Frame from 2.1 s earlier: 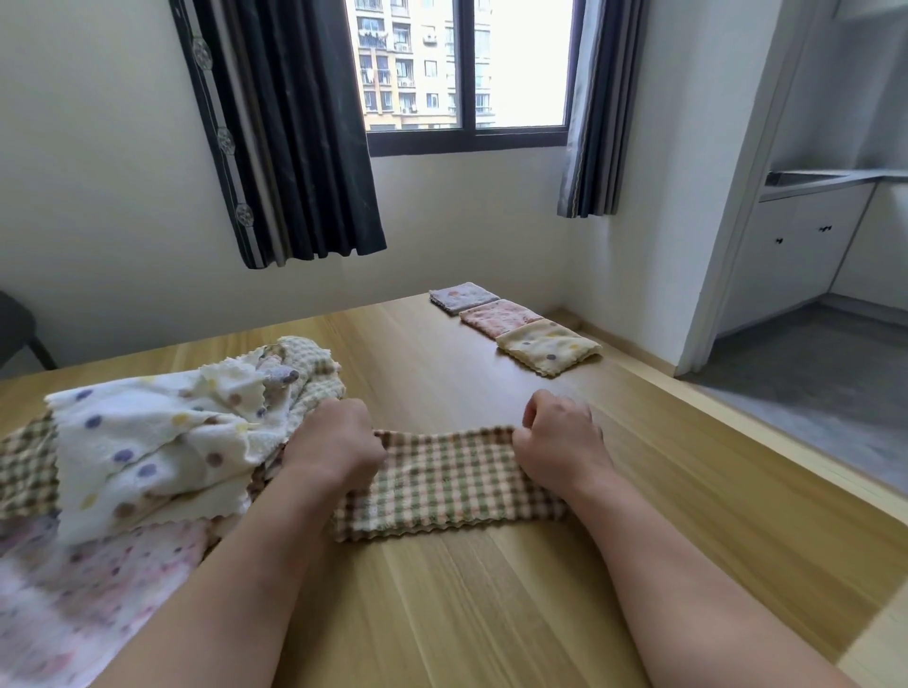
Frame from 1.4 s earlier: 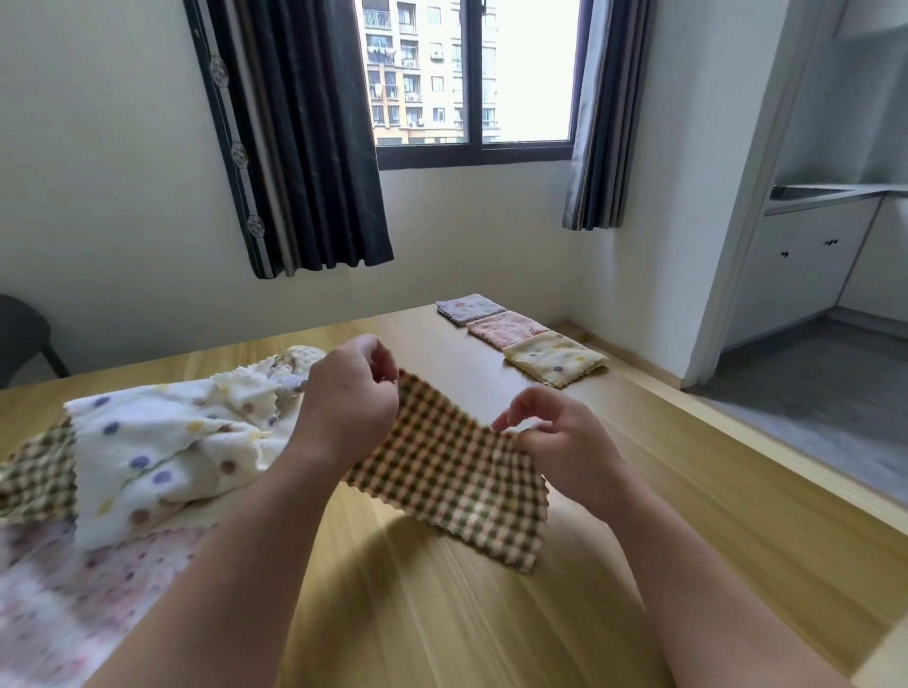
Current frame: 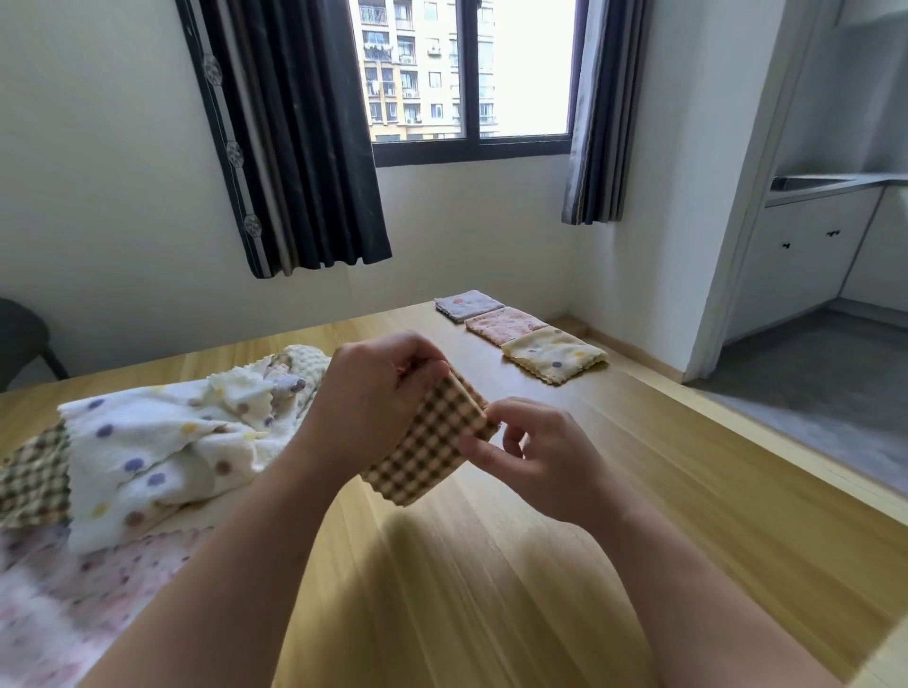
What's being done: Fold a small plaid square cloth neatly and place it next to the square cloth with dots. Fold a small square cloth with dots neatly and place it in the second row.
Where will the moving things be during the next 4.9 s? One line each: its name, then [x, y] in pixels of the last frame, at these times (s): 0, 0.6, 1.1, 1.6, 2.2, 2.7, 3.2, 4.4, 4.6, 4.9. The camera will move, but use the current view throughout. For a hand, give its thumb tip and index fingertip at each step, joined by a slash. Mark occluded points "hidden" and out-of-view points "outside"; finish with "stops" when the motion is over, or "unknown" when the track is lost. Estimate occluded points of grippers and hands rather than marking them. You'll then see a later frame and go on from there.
green-brown plaid square cloth: [430, 437] [448, 434] [496, 439] [504, 456] [520, 442] [604, 387] [624, 378] [583, 394] stops
cream polka-dot square cloth: [184, 413] [184, 413] [184, 413] [184, 413] [184, 413] [184, 413] [184, 413] [184, 413] [210, 411] [215, 388]
left hand: [438, 362]/[446, 360] [428, 343]/[428, 335] [469, 389]/[467, 404] [458, 422]/[437, 412] [484, 467]/[513, 443] [563, 418]/[589, 403] [578, 403]/[595, 384] [161, 451]/[166, 426] [145, 440]/[157, 435] [146, 344]/[164, 361]
right hand: [464, 440]/[474, 443] [495, 400]/[524, 351] [524, 369]/[513, 396] [530, 389]/[545, 401] [532, 437]/[520, 432] [613, 398]/[611, 395] [635, 398]/[618, 376] [237, 411]/[225, 420] [246, 413]/[243, 407] [206, 409]/[220, 363]

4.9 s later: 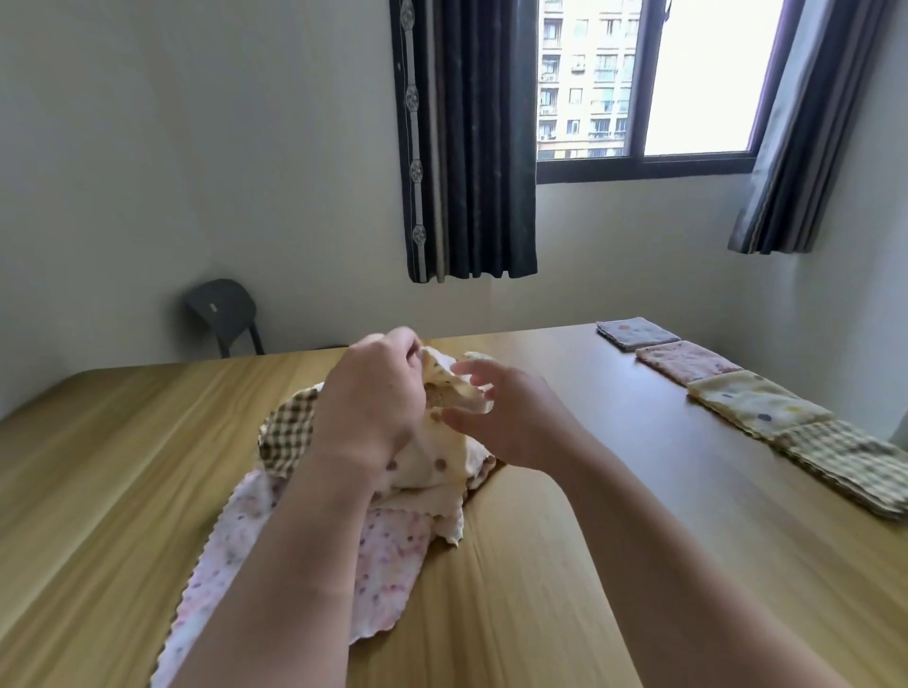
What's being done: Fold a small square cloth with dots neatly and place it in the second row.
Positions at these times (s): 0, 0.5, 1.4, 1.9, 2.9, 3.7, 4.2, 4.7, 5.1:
cream polka-dot square cloth: [443, 386] [482, 329] [563, 436] [633, 435] [637, 459] [655, 515] [645, 515] [643, 508] [643, 496]
left hand: [412, 340]/[417, 356] [420, 333]/[438, 296] [481, 293]/[484, 333] [558, 381]/[559, 374] [583, 474]/[581, 475] [559, 443]/[554, 455] [572, 455]/[560, 442] [565, 452]/[575, 429] [566, 432]/[566, 411]
right hand: [444, 405]/[451, 364] [561, 278]/[553, 293] [614, 323]/[612, 327] [707, 339]/[696, 344] [742, 456]/[730, 448] [749, 496]/[747, 483] [717, 511]/[712, 473] [716, 502]/[693, 466] [722, 463]/[718, 456]

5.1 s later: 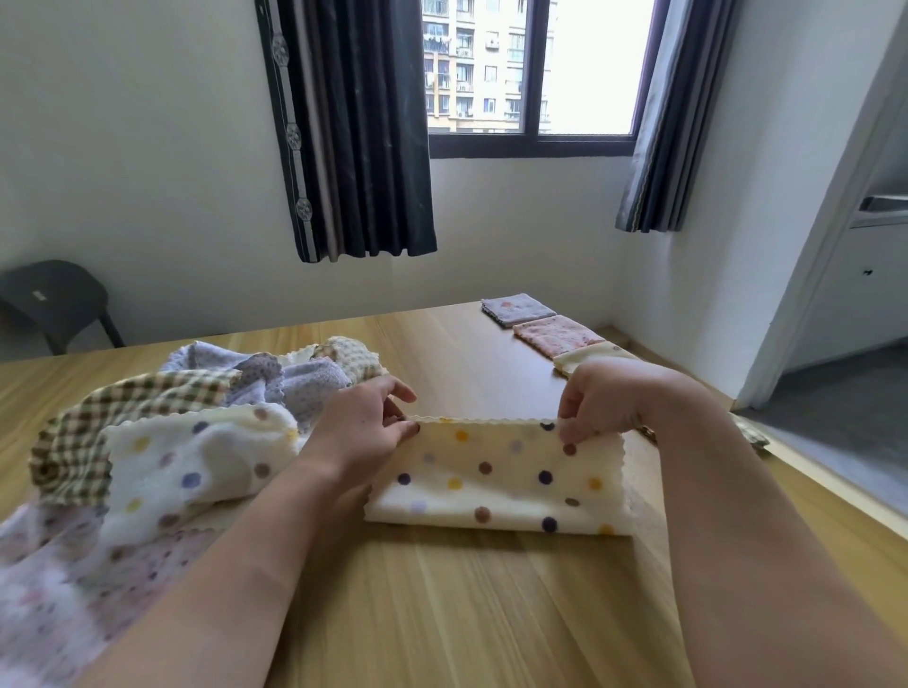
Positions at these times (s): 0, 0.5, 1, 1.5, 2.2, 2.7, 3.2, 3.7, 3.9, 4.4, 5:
cream polka-dot square cloth: [497, 475] [494, 470] [488, 459] [486, 421] [519, 467] [506, 476] [500, 476] [493, 476] [493, 475] [519, 468] [518, 458]
left hand: [414, 419]/[415, 396] [391, 413]/[411, 409] [373, 394]/[391, 398] [389, 386]/[397, 389] [418, 476]/[428, 465] [496, 458]/[487, 438] [481, 463]/[451, 422] [462, 467]/[426, 423] [454, 476]/[403, 428] [533, 486]/[494, 422] [577, 520]/[490, 422]
right hand: [561, 437]/[559, 430] [564, 440]/[561, 426] [574, 407]/[570, 406] [575, 366]/[560, 377] [610, 483]/[593, 487] [523, 440]/[514, 419] [516, 443]/[521, 413] [541, 440]/[549, 413] [559, 435]/[572, 412] [580, 436]/[607, 431] [562, 384]/[571, 368]

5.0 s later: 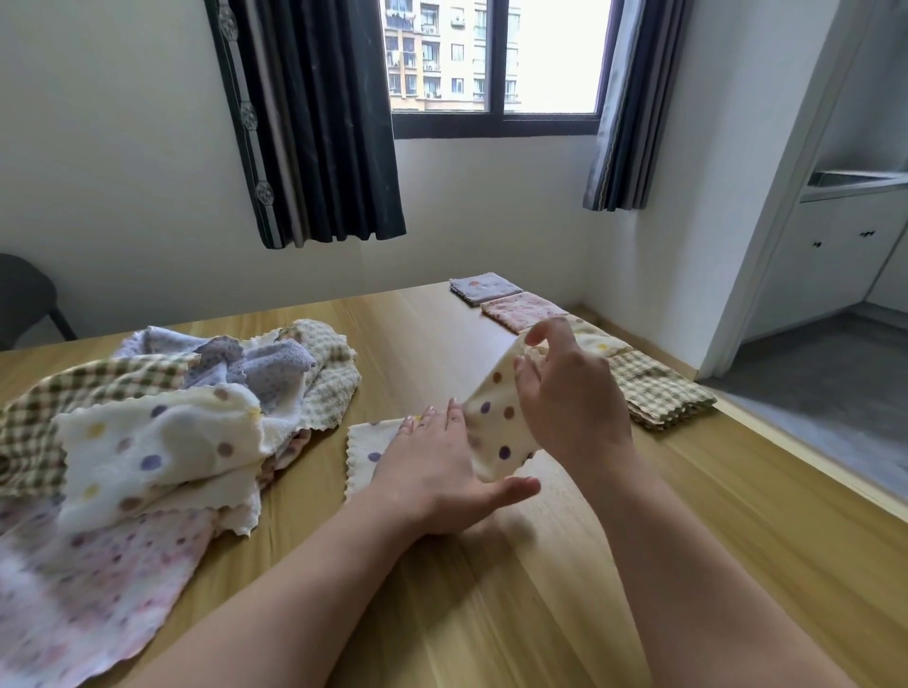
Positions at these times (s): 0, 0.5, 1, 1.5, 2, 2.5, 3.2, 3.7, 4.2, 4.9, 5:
cream polka-dot square cloth: [482, 426] [486, 448] [437, 467] [433, 464] [437, 444] [430, 430] [435, 418] [429, 417] [423, 415] [438, 421] [445, 420]
left hand: [538, 480]/[456, 394] [548, 484]/[464, 402] [382, 408]/[383, 390] [391, 412]/[379, 418] [395, 391]/[384, 363] [429, 355]/[414, 337] [434, 342]/[435, 328] [411, 341]/[440, 344] [381, 348]/[426, 355] [388, 350]/[397, 351] [409, 347]/[409, 346]
right hand: [521, 352]/[529, 336] [485, 361]/[475, 359] [491, 373]/[486, 365] [496, 379]/[485, 359] [496, 387]/[482, 363] [449, 386]/[458, 339] [480, 385]/[474, 355] [475, 398]/[470, 392] [468, 376]/[486, 394] [484, 368]/[488, 352] [493, 363]/[494, 347]

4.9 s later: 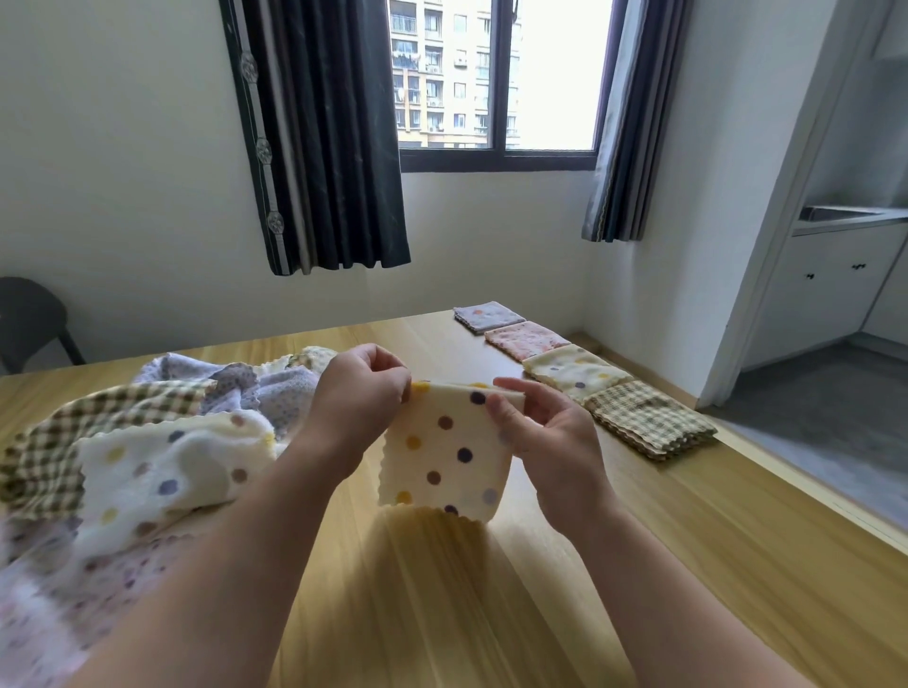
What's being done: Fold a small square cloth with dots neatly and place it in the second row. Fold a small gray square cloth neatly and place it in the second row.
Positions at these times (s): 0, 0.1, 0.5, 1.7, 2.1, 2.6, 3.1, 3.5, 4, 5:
cream polka-dot square cloth: [447, 448] [454, 448] [475, 443] [488, 465] [471, 429] [445, 352] [436, 321] stops
left hand: [399, 379]/[408, 380] [420, 376]/[420, 375] [462, 400]/[447, 403] [476, 464]/[478, 453] [478, 453]/[476, 455] [433, 370]/[435, 375] [427, 341]/[422, 336] [418, 359]/[415, 331] [366, 464]/[355, 416] [161, 413]/[195, 384]
right hand: [492, 397]/[496, 382] [500, 392]/[501, 377] [504, 385]/[507, 375] [509, 457]/[491, 447] [503, 464]/[494, 468] [475, 373]/[463, 372] [445, 345]/[445, 334] [459, 348]/[460, 326] [430, 446]/[426, 401] [298, 406]/[288, 364]

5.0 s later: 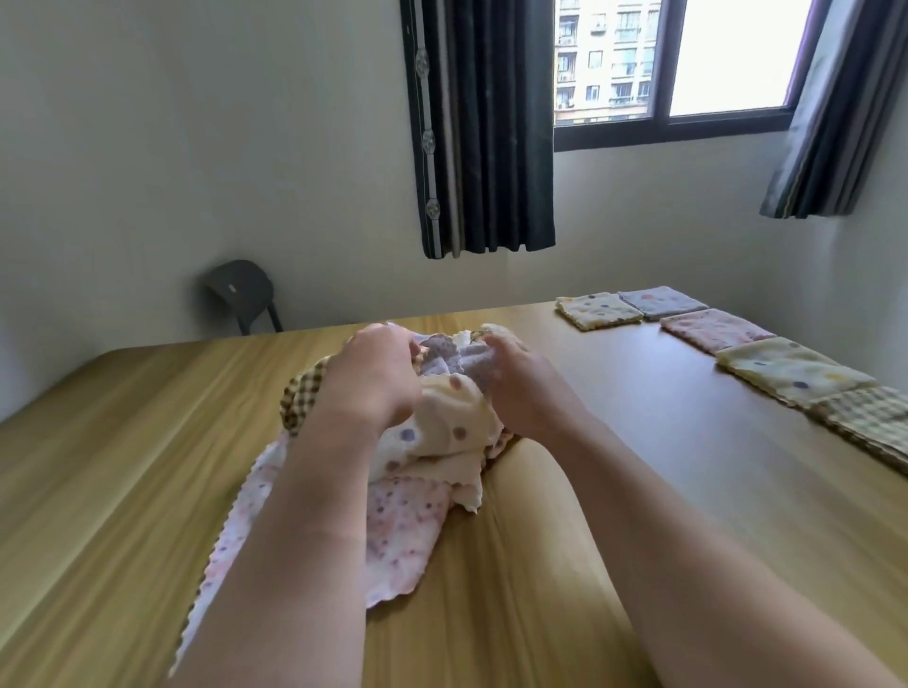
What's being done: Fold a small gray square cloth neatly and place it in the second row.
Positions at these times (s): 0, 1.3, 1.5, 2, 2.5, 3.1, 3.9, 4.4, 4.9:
gray speckled square cloth: [454, 357] [596, 419] [608, 433] [684, 417] [666, 373] [697, 396] [688, 438] [677, 451] [653, 446]
left hand: [398, 373]/[419, 350] [521, 300]/[536, 306] [536, 322]/[547, 286] [631, 218]/[632, 271] [570, 248]/[590, 265] [559, 269]/[576, 288] [610, 423]/[601, 435] [590, 384]/[587, 407] [564, 395]/[557, 406]
right hand: [497, 378]/[485, 339] [546, 280]/[569, 298] [612, 349]/[606, 335] [733, 357]/[739, 366] [833, 314]/[779, 323] [801, 296]/[786, 310] [813, 460]/[813, 481] [790, 410]/[778, 387] [768, 404]/[759, 379]

